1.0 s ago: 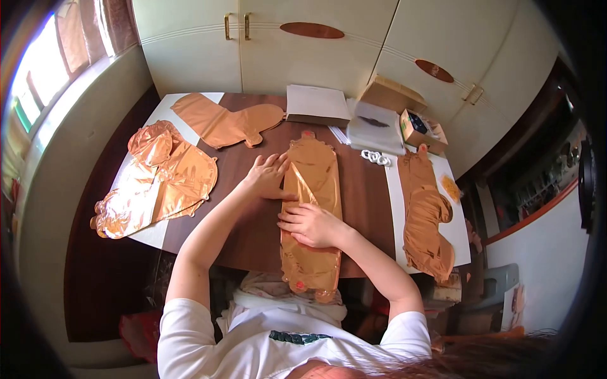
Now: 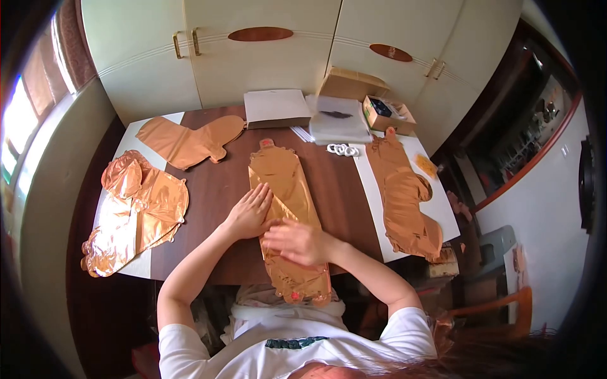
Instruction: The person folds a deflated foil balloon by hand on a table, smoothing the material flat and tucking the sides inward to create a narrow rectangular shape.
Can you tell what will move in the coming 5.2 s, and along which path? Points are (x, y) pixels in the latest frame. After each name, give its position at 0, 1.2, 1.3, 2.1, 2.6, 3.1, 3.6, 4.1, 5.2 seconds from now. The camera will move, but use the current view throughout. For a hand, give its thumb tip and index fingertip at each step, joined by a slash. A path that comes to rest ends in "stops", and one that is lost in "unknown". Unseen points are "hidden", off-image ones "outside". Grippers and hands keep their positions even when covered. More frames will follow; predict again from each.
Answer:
left hand: (276, 220)/(268, 189) (288, 247)/(286, 205) (287, 250)/(288, 206) (287, 253)/(291, 211) unknown
right hand: (283, 254)/(266, 243) (305, 231)/(294, 208) (306, 232)/(294, 207) (310, 242)/(291, 204) (296, 198)/(296, 181) (292, 176)/(296, 160) (306, 204)/(303, 188) (312, 260)/(311, 237) (312, 261)/(308, 237)

